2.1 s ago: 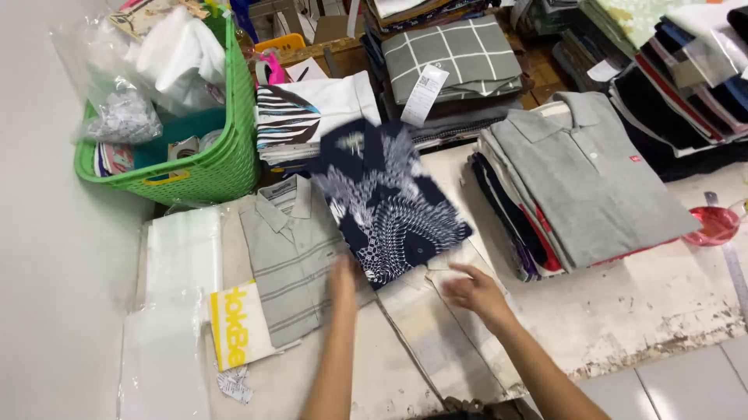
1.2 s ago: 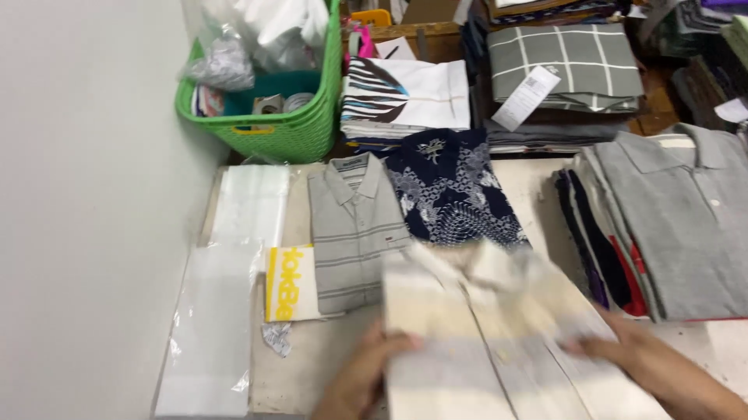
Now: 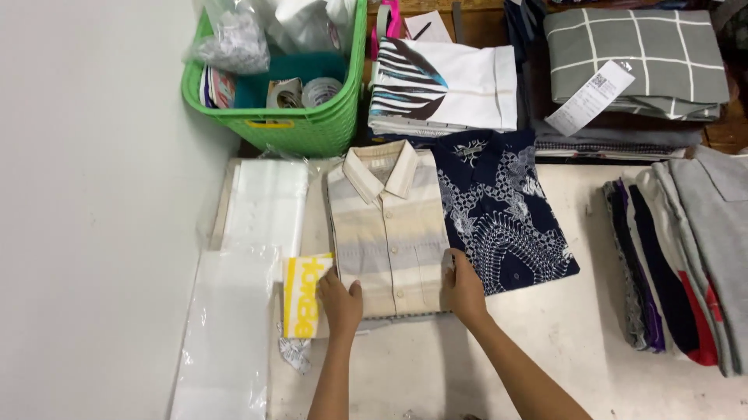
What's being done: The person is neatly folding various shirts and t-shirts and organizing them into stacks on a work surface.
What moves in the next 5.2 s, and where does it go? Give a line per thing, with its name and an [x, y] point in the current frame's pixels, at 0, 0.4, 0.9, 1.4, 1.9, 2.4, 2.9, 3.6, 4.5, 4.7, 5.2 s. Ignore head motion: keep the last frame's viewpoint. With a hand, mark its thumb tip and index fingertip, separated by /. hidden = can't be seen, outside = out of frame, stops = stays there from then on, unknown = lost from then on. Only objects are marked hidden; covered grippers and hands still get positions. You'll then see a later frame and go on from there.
navy batik patterned shirt: [500, 212] [500, 212] [505, 284] [515, 298] [515, 298] hidden hidden hidden hidden hidden hidden
cream and lavender striped shirt: [390, 233] [394, 244] [373, 294] [374, 305] [439, 268] [499, 289] [503, 287] [488, 282] [480, 283] [476, 281] [374, 245]
gray striped button-up shirt: hidden hidden hidden [372, 401] [450, 409] [509, 390] hidden hidden hidden hidden hidden
left hand: [356, 283]/[333, 267] [365, 290]/[337, 283] [339, 350]/[317, 325] [339, 322]/[328, 311] [375, 299]/[359, 253] [474, 341]/[441, 316] [470, 365]/[453, 351] [430, 358]/[429, 371] [523, 343]/[503, 302] [519, 339]/[508, 295] [403, 288]/[389, 254]
right hand: [449, 272]/[447, 252] [455, 290]/[446, 262] [497, 354]/[494, 352] [412, 318]/[429, 311] [509, 275]/[513, 206] [552, 297]/[561, 280] [588, 319]/[583, 322] [555, 352]/[569, 372] [469, 276]/[458, 245] [530, 304]/[545, 282] [522, 329]/[521, 296]

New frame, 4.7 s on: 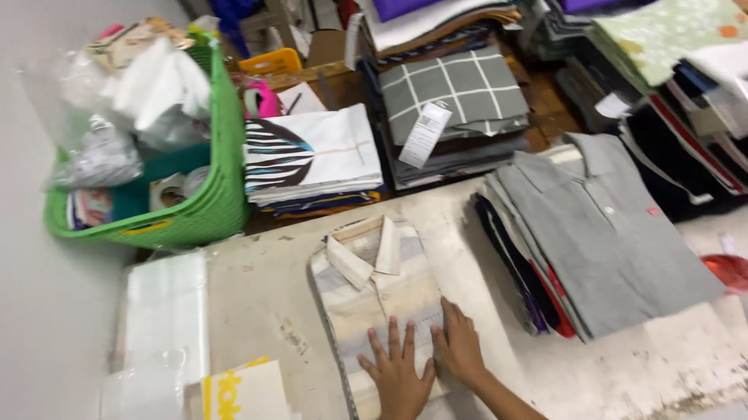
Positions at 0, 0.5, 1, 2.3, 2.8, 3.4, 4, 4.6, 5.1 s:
cream and lavender striped shirt: [383, 317] [281, 310] stops
gray polo shirt: [610, 233] [610, 233] [601, 226] [473, 353] [416, 281] [440, 365] [426, 256] [419, 289] [416, 292]
left hand: [435, 361]/[411, 323] [318, 346]/[298, 316] [522, 363]/[529, 358] [451, 412]/[433, 378] [396, 357]/[385, 346] [390, 355]/[372, 352] [402, 287]/[375, 267] [389, 367]/[397, 361] [437, 332]/[421, 305]
right hand: [432, 325]/[445, 298] [410, 358]/[400, 327] [652, 316]/[648, 313] [536, 325]/[519, 314] [481, 321]/[485, 315] [465, 315]/[477, 298] [485, 257]/[483, 225] [501, 328]/[486, 324] [434, 331]/[422, 302]

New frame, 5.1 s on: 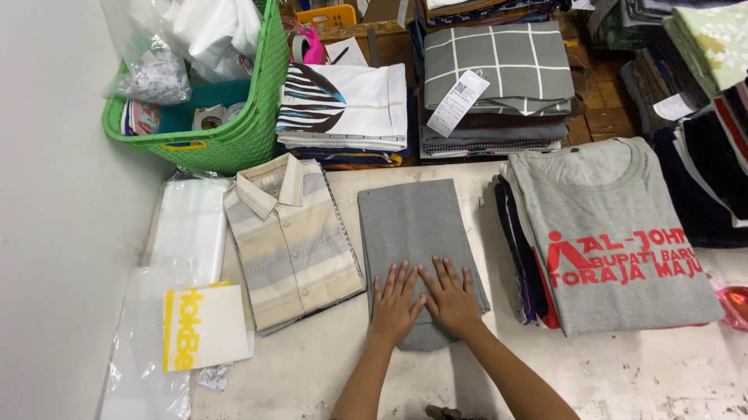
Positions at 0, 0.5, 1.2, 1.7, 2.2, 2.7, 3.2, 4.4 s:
gray polo shirt: [421, 259] [421, 259] [421, 259] [421, 259] [421, 259] [421, 259] [421, 259] [437, 309]
left hand: [425, 297]/[417, 269] [420, 265]/[412, 236] [372, 205]/[357, 191] [366, 189]/[357, 178] [380, 198]/[369, 181] [415, 233]/[408, 210] [422, 291]/[419, 264] [338, 253]/[355, 248]
right hand: [424, 296]/[418, 268] [418, 260]/[423, 232] [424, 193]/[440, 174] [419, 191]/[437, 171] [420, 191]/[433, 172] [431, 223]/[436, 198] [420, 280]/[419, 252] [513, 219]/[489, 224]

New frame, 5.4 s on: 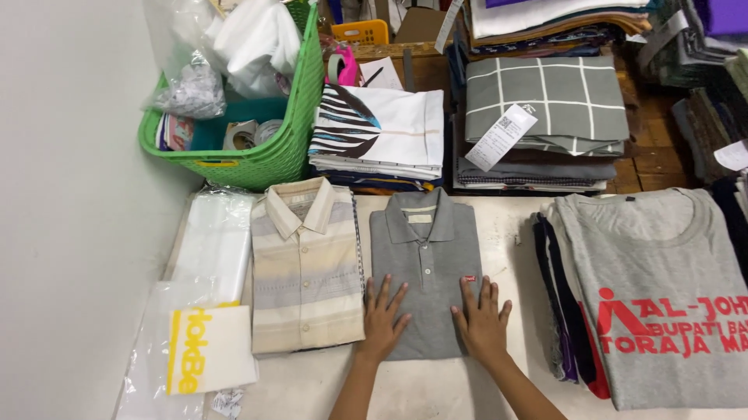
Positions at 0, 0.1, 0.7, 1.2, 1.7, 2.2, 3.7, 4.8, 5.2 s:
gray polo shirt: [428, 275] [426, 276] [410, 274] [412, 287] [397, 232] stops
gray t-shirt with red print: [660, 297] [660, 297] [660, 297] [660, 297] [637, 277] [608, 304] [426, 314] [414, 306] [414, 305]
left hand: [410, 314]/[406, 285] [393, 319]/[387, 290] [390, 315]/[388, 287] [420, 335]/[417, 304] [614, 316]/[630, 314] [643, 370]/[635, 347] [377, 275]/[360, 269] [351, 359]/[351, 349] [364, 362]/[358, 373]
right hand: [453, 307]/[464, 279] [449, 319]/[460, 286] [427, 309]/[444, 278] [526, 373]/[535, 335] [704, 392]/[713, 397] [730, 390]/[660, 377] [456, 268]/[475, 266] [468, 350]/[469, 347] [454, 352]/[465, 358]

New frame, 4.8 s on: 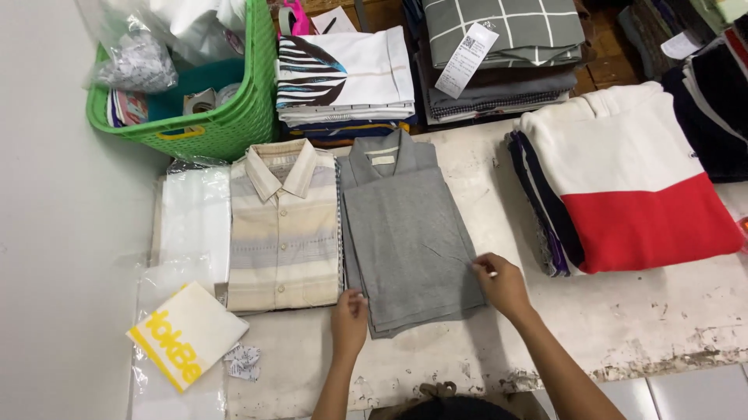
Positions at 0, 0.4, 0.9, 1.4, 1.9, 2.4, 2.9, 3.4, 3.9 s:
gray t-shirt with red print: [411, 247] [412, 248] [415, 246] [413, 247] [414, 252] [436, 274] [440, 310] [445, 308] [447, 309]
clothes stack with white and red sweater: [625, 181] [625, 181] [625, 181] [624, 161] [617, 141] stops
left hand: [363, 300]/[361, 291] [375, 300]/[372, 311] [380, 295]/[361, 286] [382, 308]/[373, 302] [399, 308]/[391, 315] [357, 304]/[352, 297] [380, 345]/[377, 348] [386, 366]/[385, 368] [405, 365]/[405, 370]
right hand: [472, 266]/[473, 264] [460, 272]/[470, 276] [456, 260]/[457, 260] [620, 243]/[613, 236] [413, 196]/[412, 171] [498, 243]/[494, 230] [457, 296]/[446, 277] [377, 254]/[383, 258] [381, 259]/[373, 256]

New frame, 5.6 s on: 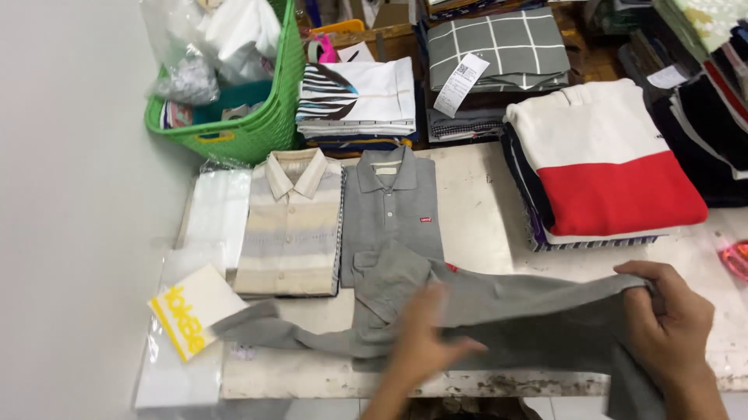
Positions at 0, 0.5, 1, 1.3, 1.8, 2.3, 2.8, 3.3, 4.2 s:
gray t-shirt with red print: [491, 321] [382, 357] [360, 284] [399, 287] [402, 305] [420, 266] [420, 266] [429, 296] [419, 241]
clothes stack with white and red sweater: [602, 163] [602, 163] [602, 163] [602, 163] [602, 163] [595, 170] [630, 166] [640, 165] [640, 165]
left hand: [446, 344]/[434, 296] [283, 340]/[286, 318] [128, 147]/[136, 140] [283, 154]/[283, 131] [298, 351]/[273, 340] [427, 254]/[420, 237] [589, 172]/[574, 166] [415, 222]/[404, 205] [315, 149]/[312, 148]

